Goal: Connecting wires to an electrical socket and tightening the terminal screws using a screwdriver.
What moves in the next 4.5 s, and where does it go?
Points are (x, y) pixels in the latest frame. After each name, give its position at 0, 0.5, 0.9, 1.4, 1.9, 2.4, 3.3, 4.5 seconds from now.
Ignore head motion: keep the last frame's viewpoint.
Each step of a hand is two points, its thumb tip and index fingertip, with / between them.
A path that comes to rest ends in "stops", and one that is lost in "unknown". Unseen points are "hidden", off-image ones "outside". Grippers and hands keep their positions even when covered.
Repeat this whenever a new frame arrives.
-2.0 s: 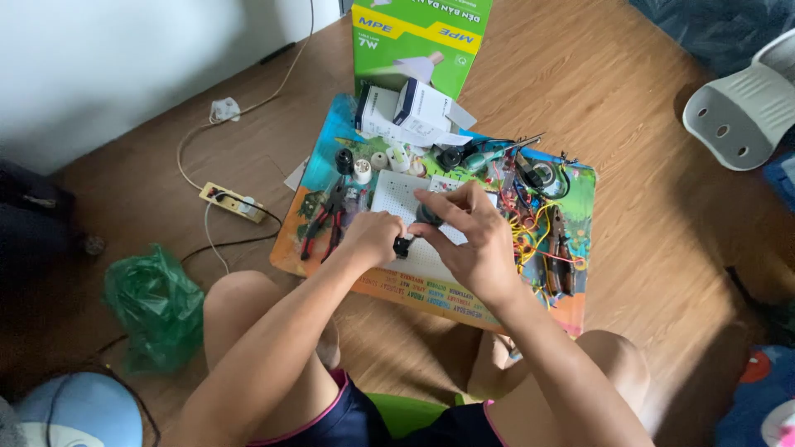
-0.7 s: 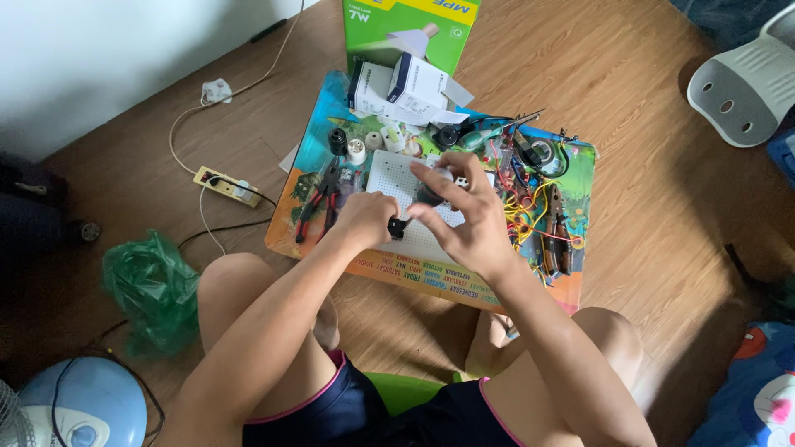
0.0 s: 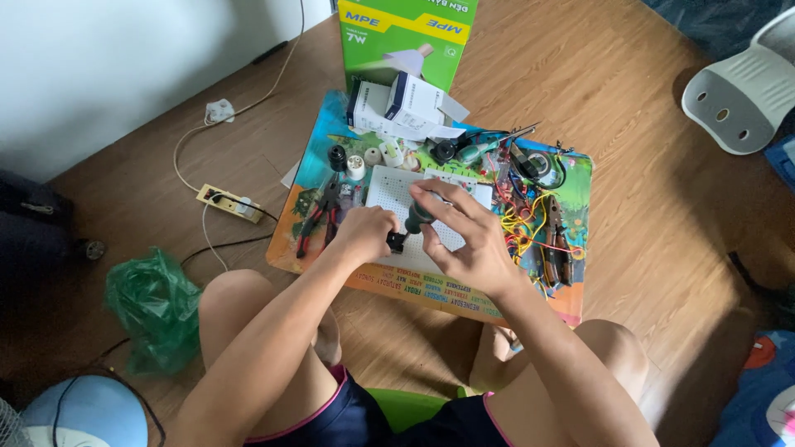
right hand: (426, 225)/(411, 190) (406, 220)/(418, 187) (429, 219)/(414, 188) (405, 216)/(423, 185) (436, 224)/(424, 188) (418, 204)/(435, 174) (417, 211)/(431, 182) (404, 220)/(425, 187)

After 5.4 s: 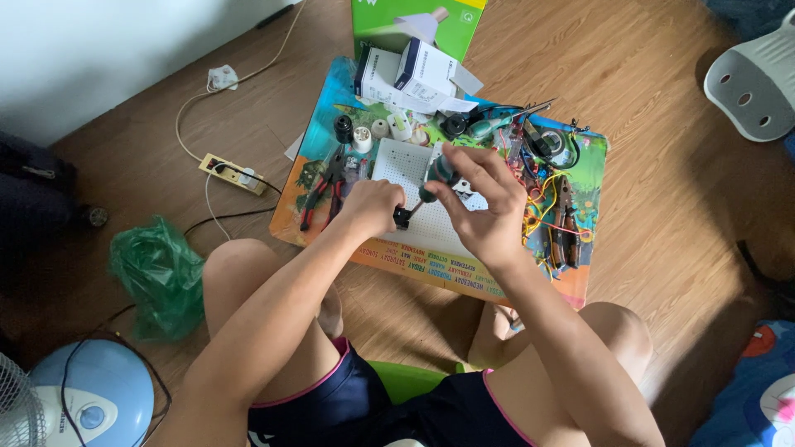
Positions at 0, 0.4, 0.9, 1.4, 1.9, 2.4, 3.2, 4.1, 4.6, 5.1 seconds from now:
right hand: (428, 181)/(445, 146) (419, 186)/(442, 149) (435, 193)/(428, 156) (425, 182)/(450, 149) (443, 195)/(429, 160) (433, 180)/(444, 149) (441, 193)/(435, 164) (429, 196)/(419, 162) (433, 195)/(425, 166) (415, 196)/(432, 158)

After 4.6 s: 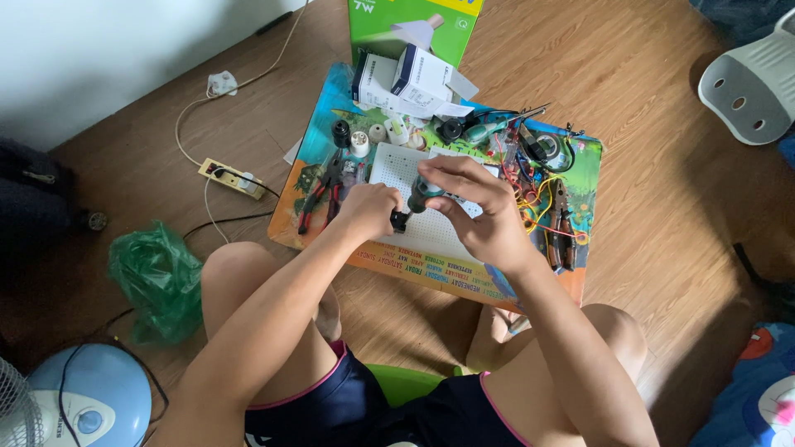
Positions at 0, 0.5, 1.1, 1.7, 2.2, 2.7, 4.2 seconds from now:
right hand: (427, 199)/(418, 170) (409, 200)/(426, 162) (429, 200)/(416, 177) (415, 195)/(426, 169) (430, 206)/(414, 180) (413, 196)/(420, 169) (410, 195)/(424, 168)

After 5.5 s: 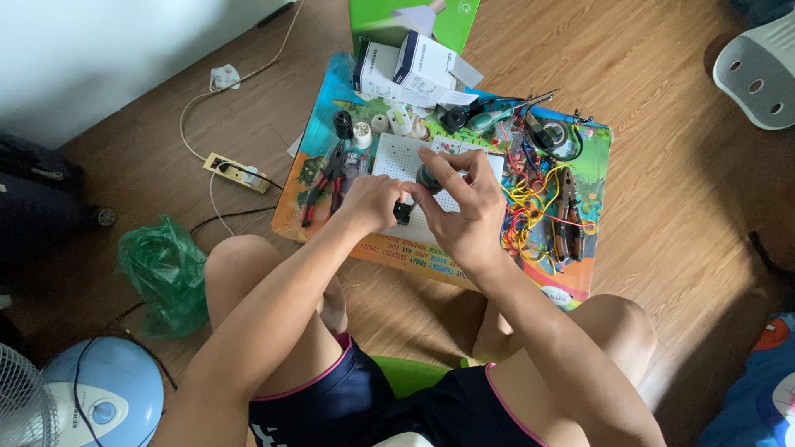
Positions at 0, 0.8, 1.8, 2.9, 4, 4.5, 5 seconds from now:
right hand: (407, 181)/(423, 149) (427, 187)/(417, 152) (424, 184)/(425, 142) (421, 183)/(419, 145) (438, 179)/(443, 131) (423, 176)/(429, 138) (429, 179)/(433, 141)

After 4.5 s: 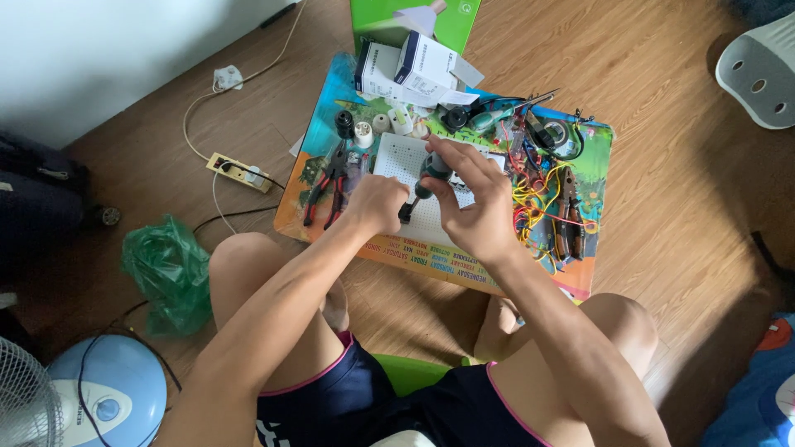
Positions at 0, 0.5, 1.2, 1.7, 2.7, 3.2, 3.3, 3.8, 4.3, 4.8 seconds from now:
left hand: (388, 211)/(393, 210) (385, 221)/(392, 210) (374, 204)/(391, 201) (375, 206)/(391, 203) (373, 206)/(385, 205) (374, 204)/(384, 205) (376, 210)/(384, 205) (397, 221)/(398, 208) stops
right hand: (423, 175)/(429, 136) (428, 177)/(432, 139) (443, 176)/(446, 130) (439, 178)/(444, 133) (437, 177)/(439, 136) (436, 179)/(441, 136) (437, 180)/(441, 137) (435, 181)/(440, 139) (420, 182)/(426, 146) (429, 184)/(437, 139)

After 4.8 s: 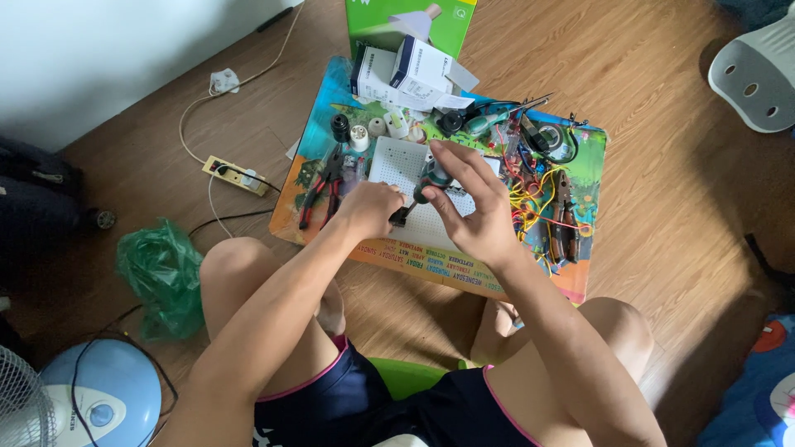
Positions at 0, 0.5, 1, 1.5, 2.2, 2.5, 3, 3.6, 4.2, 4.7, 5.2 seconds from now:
green-handled screwdriver: (431, 180) (426, 182) (428, 179) (433, 180) (429, 183) (473, 164) (543, 146) (553, 154) (573, 143) (584, 147) (576, 147)
left hand: (390, 224)/(392, 211) (391, 222)/(395, 209) (393, 223)/(393, 211) (369, 212)/(388, 194) (373, 216)/(379, 201) (372, 217)/(377, 204) (363, 209)/(374, 208) (373, 216)/(387, 189) (413, 281)/(416, 259) (397, 242)/(395, 236) (341, 135)/(322, 103)
right hand: (425, 186)/(432, 142) (417, 187)/(422, 148) (420, 180)/(428, 142) (420, 191)/(436, 143) (419, 197)/(430, 146) (464, 170)/(495, 109) (535, 141)/(588, 89) (543, 148)/(595, 98) (565, 133)/(620, 87) (582, 131)/(640, 88) (590, 120)/(638, 81)

